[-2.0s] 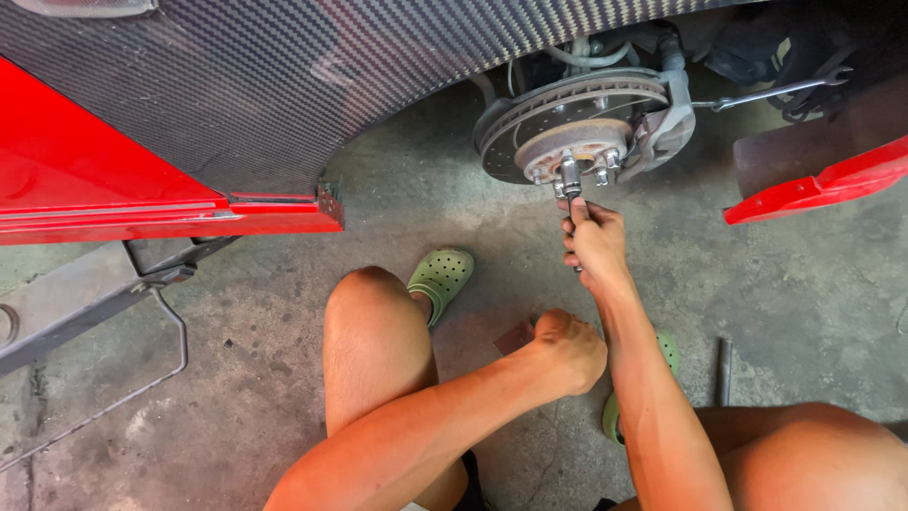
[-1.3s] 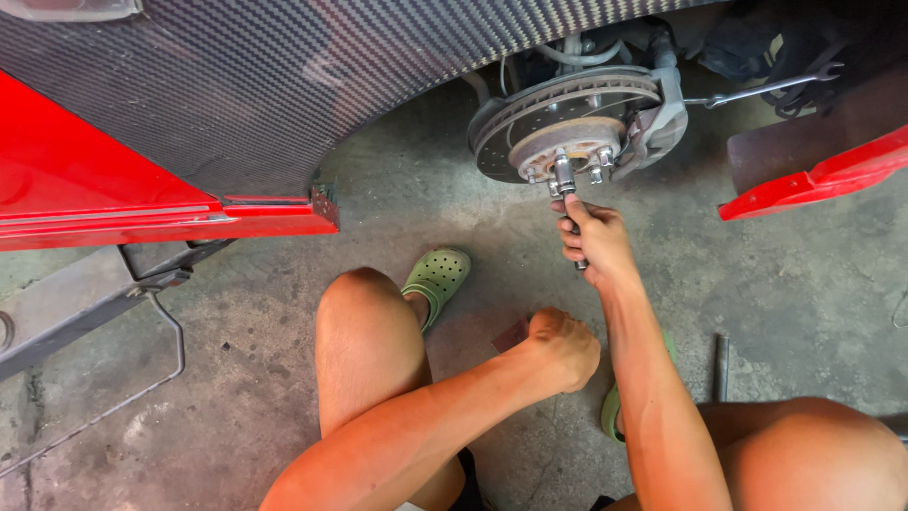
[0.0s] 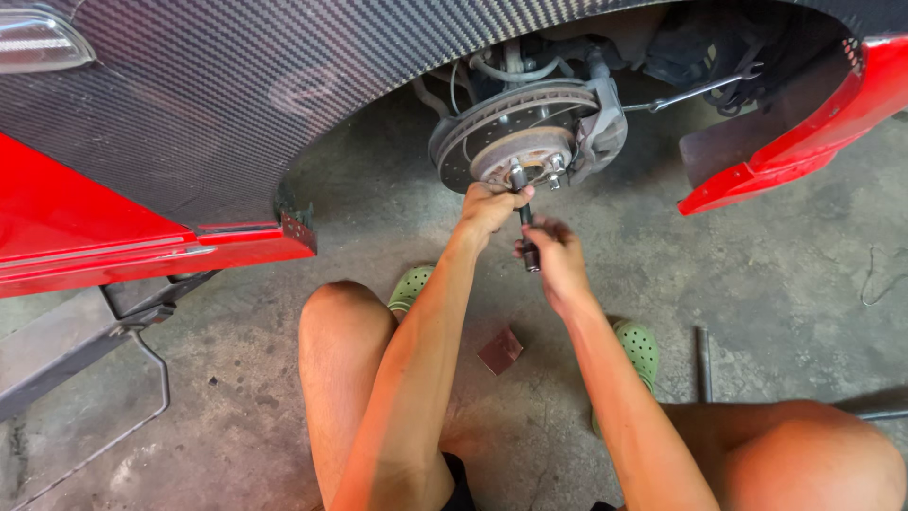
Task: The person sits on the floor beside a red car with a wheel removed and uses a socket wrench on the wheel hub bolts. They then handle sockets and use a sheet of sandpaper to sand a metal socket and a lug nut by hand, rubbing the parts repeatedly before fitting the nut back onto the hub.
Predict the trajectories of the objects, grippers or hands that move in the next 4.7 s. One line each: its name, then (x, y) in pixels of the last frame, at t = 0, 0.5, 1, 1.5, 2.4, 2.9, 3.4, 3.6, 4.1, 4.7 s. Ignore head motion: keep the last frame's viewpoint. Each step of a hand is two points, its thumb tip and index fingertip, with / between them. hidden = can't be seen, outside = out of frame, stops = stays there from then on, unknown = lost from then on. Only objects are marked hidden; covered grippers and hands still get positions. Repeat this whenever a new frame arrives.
socket wrench with black extension bar: (525, 219) (532, 218) (530, 224) (531, 218) (530, 217) (533, 225) (587, 213) (655, 201) (709, 195) (703, 211)
left hand: (535, 188)/(521, 204) (540, 185)/(529, 196) (528, 179)/(528, 187) (531, 177)/(527, 188) (521, 178)/(528, 176) (518, 176)/(529, 176) (509, 170)/(528, 182) (504, 164)/(507, 181) (506, 170)/(514, 183) (514, 189)/(514, 191)
right hand: (532, 228)/(530, 218) (532, 247)/(528, 253) (530, 256)/(528, 251) (540, 239)/(528, 241) (535, 231)/(526, 243) (533, 244)/(531, 251) (592, 232)/(595, 247) (661, 218)/(642, 238) (705, 212)/(671, 227) (667, 227)/(662, 211)

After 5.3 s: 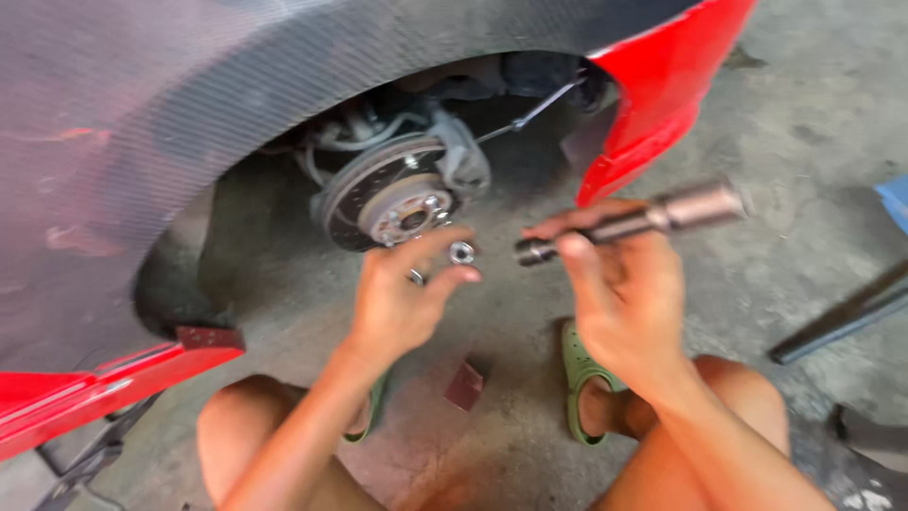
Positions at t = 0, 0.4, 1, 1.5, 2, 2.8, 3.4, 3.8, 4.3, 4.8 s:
socket wrench with black extension bar: (630, 224) (529, 294) (543, 326) (544, 262) (536, 298) (519, 318) (512, 307) (513, 295) (522, 283) (519, 292)
chrome lug nut: (461, 253) (439, 292) (427, 297) (396, 384) (416, 396) (436, 385) (456, 370) (487, 336) (491, 311) (493, 315)
chrome lug nut: (417, 277) hidden hidden hidden hidden hidden hidden (419, 325) (433, 326) (444, 339)
left hand: (471, 277)/(462, 241) (438, 305)/(438, 279) (419, 308)/(423, 283) (410, 366)/(411, 348) (418, 376)/(438, 364) (453, 418)/(455, 356) (477, 396)/(447, 346) (448, 350)/(437, 294) (428, 337)/(444, 303) (451, 347)/(450, 315)
right hand: (570, 243)/(577, 226) (467, 294)/(482, 276) (455, 311)/(462, 296) (541, 276)/(525, 286) (525, 315)/(511, 306) (508, 329)/(500, 313) (498, 339)/(490, 326) (499, 334)/(490, 322) (505, 318)/(492, 306) (506, 319)/(489, 311)

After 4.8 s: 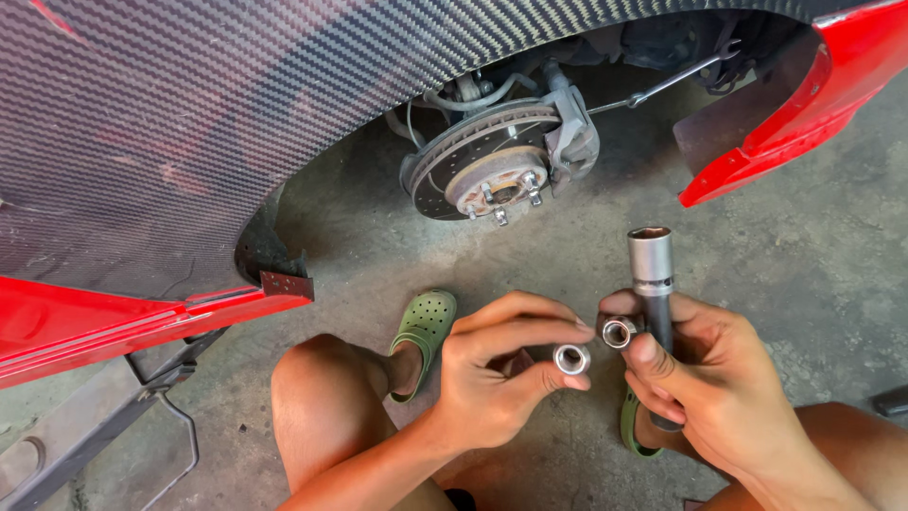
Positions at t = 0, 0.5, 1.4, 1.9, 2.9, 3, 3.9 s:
socket wrench with black extension bar: (657, 312) (666, 341) (664, 330) (658, 326) (651, 304) (637, 306) (699, 288)
chrome lug nut: (617, 332) (608, 358) (612, 352) (610, 343) (588, 324) (575, 326) (542, 309)
chrome lug nut: (572, 359) (568, 362) (576, 371) (582, 374) (534, 311) (551, 318) (532, 303)
left hand: (581, 370)/(583, 332) (581, 383)/(581, 336) (588, 402)/(577, 346) (587, 389)/(576, 346) (555, 326)/(544, 281) (571, 343)/(573, 297) (541, 314)/(545, 300)
right hand: (639, 342)/(609, 325) (634, 371)/(615, 340) (623, 375)/(617, 338) (622, 364)/(615, 330) (611, 335)/(612, 311) (594, 336)/(603, 315) (662, 304)/(677, 308)

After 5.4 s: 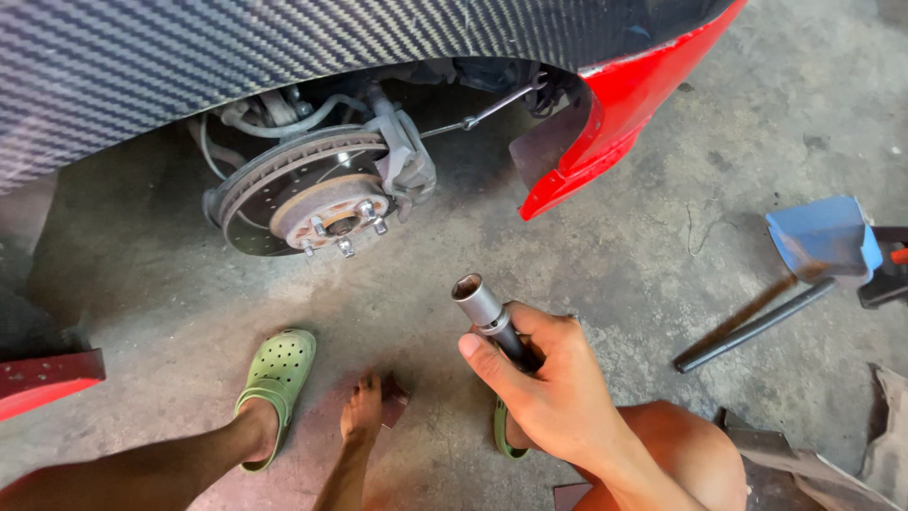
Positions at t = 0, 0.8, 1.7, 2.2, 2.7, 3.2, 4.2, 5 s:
socket wrench with black extension bar: (498, 328) (513, 297) (532, 272) (541, 270) (538, 267) (550, 262) (553, 267) (550, 253)
left hand: (375, 390)/(374, 365) (389, 391)/(356, 362) (361, 200)/(389, 207) (346, 233)/(352, 240) (350, 229)/(345, 239) (337, 240)/(354, 241) (378, 217)/(409, 212) (358, 219)/(388, 230)
right hand: (470, 345)/(509, 370) (483, 309)/(504, 337) (496, 264)/(497, 287) (506, 258)/(508, 280) (505, 259)/(505, 281) (515, 253)/(514, 276) (516, 255)/(518, 279) (516, 249)/(516, 271)

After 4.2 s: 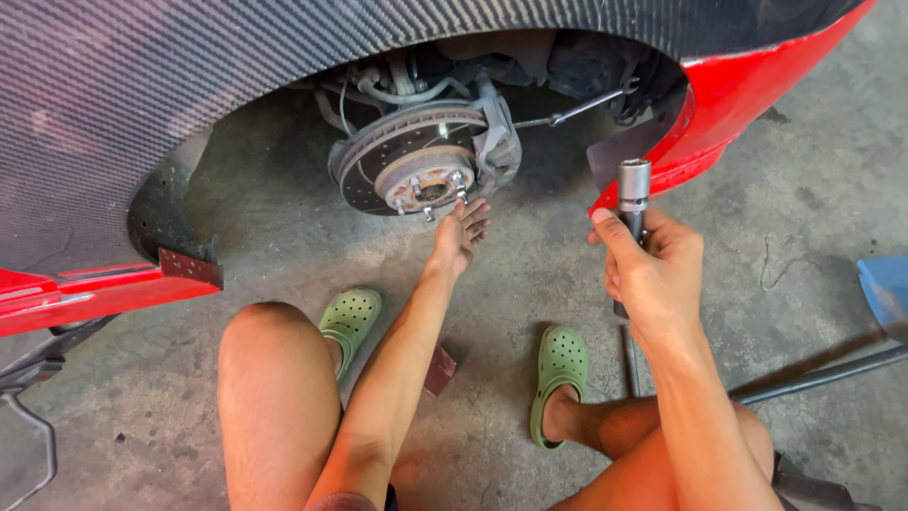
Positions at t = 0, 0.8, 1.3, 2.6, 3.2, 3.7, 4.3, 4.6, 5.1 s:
socket wrench with black extension bar: (631, 227) (638, 214) (668, 212) (606, 255) (600, 258) (608, 238) (581, 254) (547, 255) (531, 270)
chrome lug nut: (419, 360) (419, 360) (419, 360) (419, 360) (455, 329) (489, 299) (494, 248) (484, 251) (478, 260)
left hand: (463, 193)/(489, 194) (445, 191)/(469, 205) (461, 177)/(456, 184) (434, 204)/(446, 216) (428, 351)/(428, 331) (498, 301)/(484, 290) (516, 270)/(511, 227) (512, 289)/(504, 238) (518, 308)/(507, 250)
right hand: (599, 213)/(597, 236) (600, 208)/(596, 229) (600, 213)/(597, 237) (590, 266)/(606, 268) (589, 275)/(602, 271) (592, 249)/(604, 244) (568, 268)/(585, 243) (554, 271)/(562, 247) (537, 290)/(537, 261)

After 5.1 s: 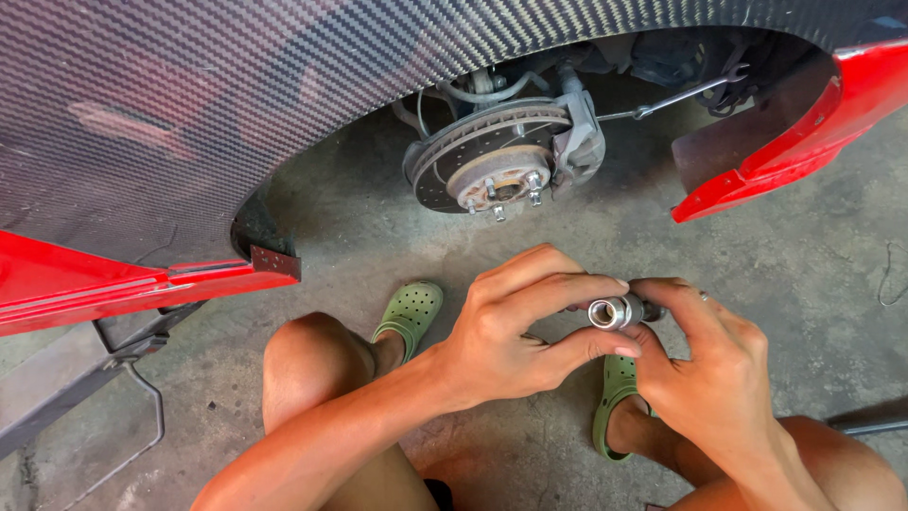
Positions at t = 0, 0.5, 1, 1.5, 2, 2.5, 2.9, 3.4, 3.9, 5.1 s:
socket wrench with black extension bar: (645, 308) (618, 327) (599, 328) (591, 338) (600, 332) (551, 383) (550, 407) stops
sheet of red sandpaper with yellow backing: hidden hidden hidden hidden hidden hidden (499, 368) (575, 268) (658, 298) (635, 362)
chrome lug nut: (607, 314) (607, 319) (604, 318) (608, 325) (589, 296) (531, 271) (421, 214) (505, 292) hidden hidden
left hand: (626, 347)/(617, 284) (636, 361)/(618, 297) (635, 363)/(613, 303) (636, 369)/(617, 309) (609, 319)/(596, 284) (560, 283)/(553, 252) (395, 204)/(433, 190) (536, 274)/(535, 252) (606, 329)/(614, 289) (594, 298)/(590, 290)
right hand: (637, 318)/(640, 288) (627, 346)/(619, 316) (600, 352)/(595, 323) (598, 365)/(590, 338) (592, 344)/(580, 313) (539, 375)/(547, 359) (500, 375)/(517, 352) (569, 261)/(592, 261) (629, 314)/(625, 315) (607, 308)/(614, 295)

